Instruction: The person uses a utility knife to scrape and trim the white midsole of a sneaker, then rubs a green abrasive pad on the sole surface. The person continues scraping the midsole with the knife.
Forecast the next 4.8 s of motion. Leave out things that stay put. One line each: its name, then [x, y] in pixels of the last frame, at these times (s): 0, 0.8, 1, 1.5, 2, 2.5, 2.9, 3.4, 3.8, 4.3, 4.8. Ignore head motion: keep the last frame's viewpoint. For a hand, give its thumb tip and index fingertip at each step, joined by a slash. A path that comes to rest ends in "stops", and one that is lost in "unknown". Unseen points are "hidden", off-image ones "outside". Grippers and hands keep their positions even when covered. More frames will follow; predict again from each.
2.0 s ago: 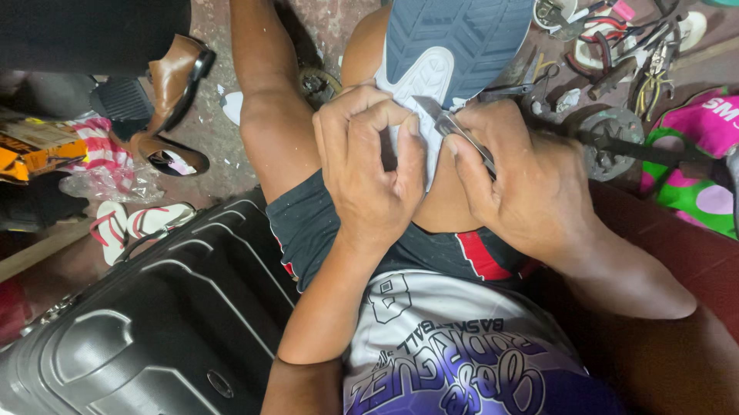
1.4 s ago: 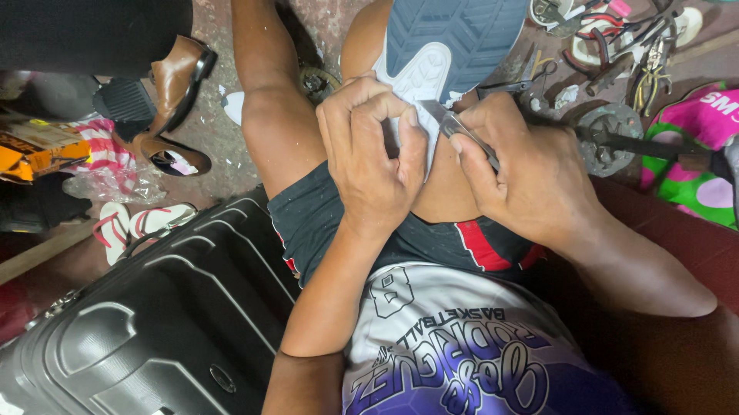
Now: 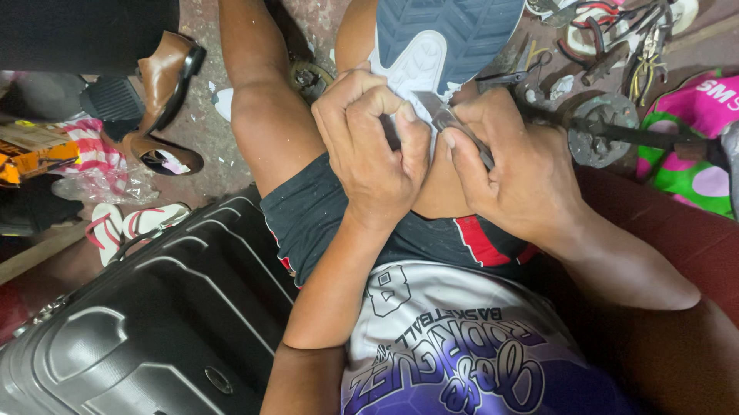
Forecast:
white sneaker with blue-gray sole: [423, 62] [410, 51] [405, 53] [398, 68] [394, 76] [394, 77] [391, 77] [391, 80] [386, 71] [371, 61] [353, 84]
gray utility knife: [457, 129] [477, 126] [495, 113] [459, 140] [438, 141] [442, 149] [435, 140] [442, 158] [473, 151] [479, 137] [418, 152]
left hand: [408, 104]/[396, 98] [424, 101]/[380, 82] [424, 86]/[384, 79] [388, 110]/[372, 103] [390, 115]/[374, 108] [387, 111]/[370, 107] [387, 114]/[370, 109] [383, 114]/[368, 109] [390, 117]/[368, 105] [382, 100]/[351, 100] [352, 124]/[333, 116]
right hand: [450, 137]/[464, 117] [477, 151]/[482, 119] [499, 138]/[501, 92] [458, 161]/[465, 111] [444, 175]/[433, 118] [448, 173]/[440, 120] [447, 170]/[433, 118] [442, 180]/[436, 129] [468, 171]/[477, 119] [475, 161]/[484, 103] [427, 170]/[413, 120]

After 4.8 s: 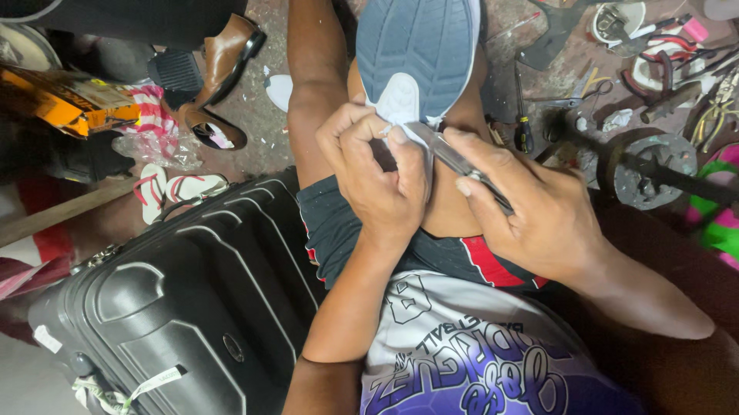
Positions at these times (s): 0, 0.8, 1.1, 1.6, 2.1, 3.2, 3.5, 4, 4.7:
white sneaker with blue-gray sole: [406, 90] [409, 98] [404, 102] [405, 109] [408, 119] [414, 120] [413, 122] [416, 120] [419, 121]
gray utility knife: [460, 164] [444, 165] [445, 164] [464, 148] [466, 154] [469, 158] [466, 155] [472, 160] [468, 154]
left hand: [398, 127]/[382, 117] [400, 132]/[387, 125] [391, 141]/[384, 133] [379, 137]/[345, 109] [388, 141]/[359, 116] [402, 144]/[366, 118] [404, 146]/[368, 120] [403, 145]/[367, 119] [407, 145]/[374, 119]
right hand: [465, 182]/[460, 133] [452, 190]/[441, 142] [455, 192]/[452, 146] [470, 165]/[469, 121] [463, 167]/[474, 135] [468, 174]/[474, 131] [467, 175]/[464, 124] [471, 174]/[463, 127] [471, 174]/[470, 128]

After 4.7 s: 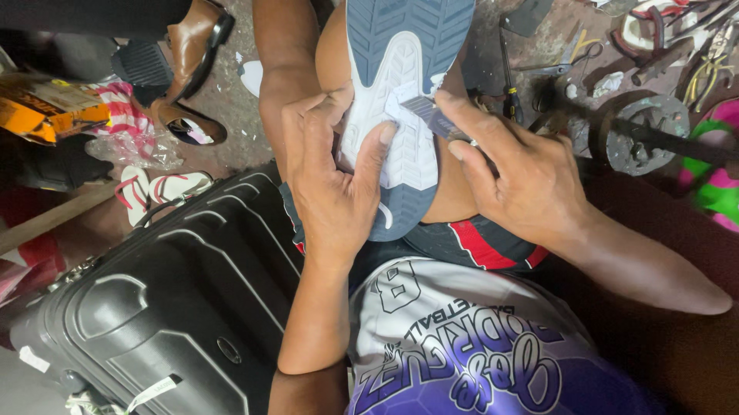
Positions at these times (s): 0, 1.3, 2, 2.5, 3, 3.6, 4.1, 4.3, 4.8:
gray utility knife: [453, 130] [459, 144] [455, 137] [460, 144] [459, 145] [456, 138] [464, 145] [457, 137] [466, 141]
right hand: [457, 151]/[453, 101] [459, 158]/[445, 115] [457, 151]/[441, 103] [459, 155]/[450, 109] [458, 156]/[449, 110] [453, 155]/[444, 106] [458, 154]/[446, 107] [458, 153]/[444, 106] [464, 152]/[450, 107]

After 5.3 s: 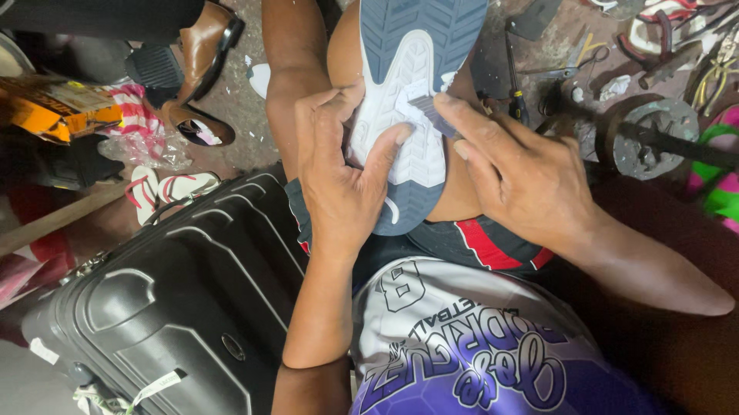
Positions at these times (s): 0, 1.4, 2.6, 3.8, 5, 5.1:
gray utility knife: [461, 133] [477, 147] [494, 131] [441, 148] [447, 157] [457, 153]
left hand: [411, 130]/[362, 93] [403, 124]/[365, 88] [411, 121]/[388, 109] [401, 130]/[387, 116] [390, 144]/[385, 138] [373, 141]/[365, 134]
right hand: [463, 151]/[449, 103] [476, 161]/[455, 116] [486, 156]/[511, 112] [450, 173]/[446, 124] [458, 190]/[454, 136] [471, 186]/[466, 132]

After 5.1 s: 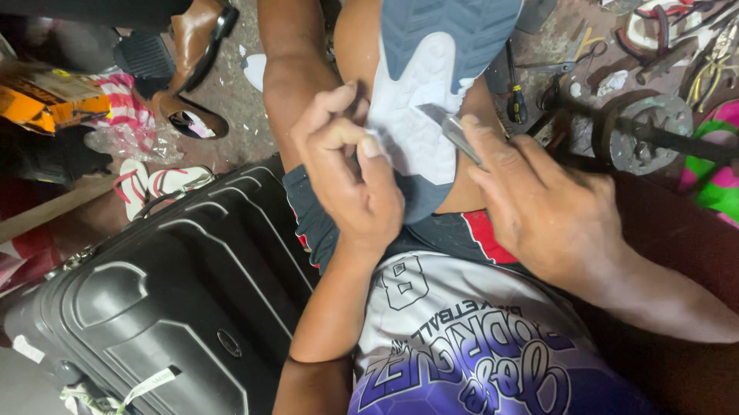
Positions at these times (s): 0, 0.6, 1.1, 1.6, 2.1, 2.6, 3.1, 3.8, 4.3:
white sneaker with blue-gray sole: [425, 88] [413, 91] [412, 97] [417, 97] [420, 94] [411, 94] [409, 88] [411, 79] [419, 75]
gray utility knife: [464, 143] [467, 133] [465, 145] [468, 143] [463, 137] [483, 144] [474, 149] [474, 156] [461, 143]
left hand: [376, 132]/[369, 124] [404, 126]/[366, 93] [401, 126]/[366, 95] [405, 129]/[368, 98] [410, 128]/[373, 96] [407, 129]/[353, 90] [406, 130]/[354, 91] [408, 126]/[356, 88] [414, 128]/[364, 83]
right hand: [478, 178]/[474, 122] [476, 156]/[467, 109] [474, 162]/[455, 117] [478, 164]/[463, 116] [469, 156]/[458, 108] [491, 165]/[492, 114] [496, 173]/[467, 139] [498, 180]/[457, 147] [485, 170]/[445, 136]

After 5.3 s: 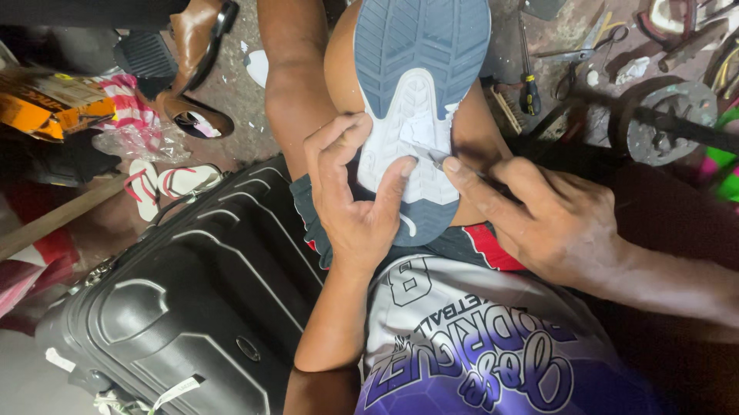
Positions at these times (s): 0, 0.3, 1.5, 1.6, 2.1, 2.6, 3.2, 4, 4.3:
gray utility knife: [466, 172] [471, 175] [481, 170] [478, 173] [474, 171] [476, 172] [474, 171] [479, 174] [483, 178]
right hand: [493, 199]/[451, 165] [498, 205]/[454, 168] [494, 190]/[476, 148] [490, 188]/[471, 148] [486, 189]/[470, 144] [489, 192]/[476, 146] [486, 190]/[473, 144] [490, 192]/[471, 147] [493, 197]/[477, 153]

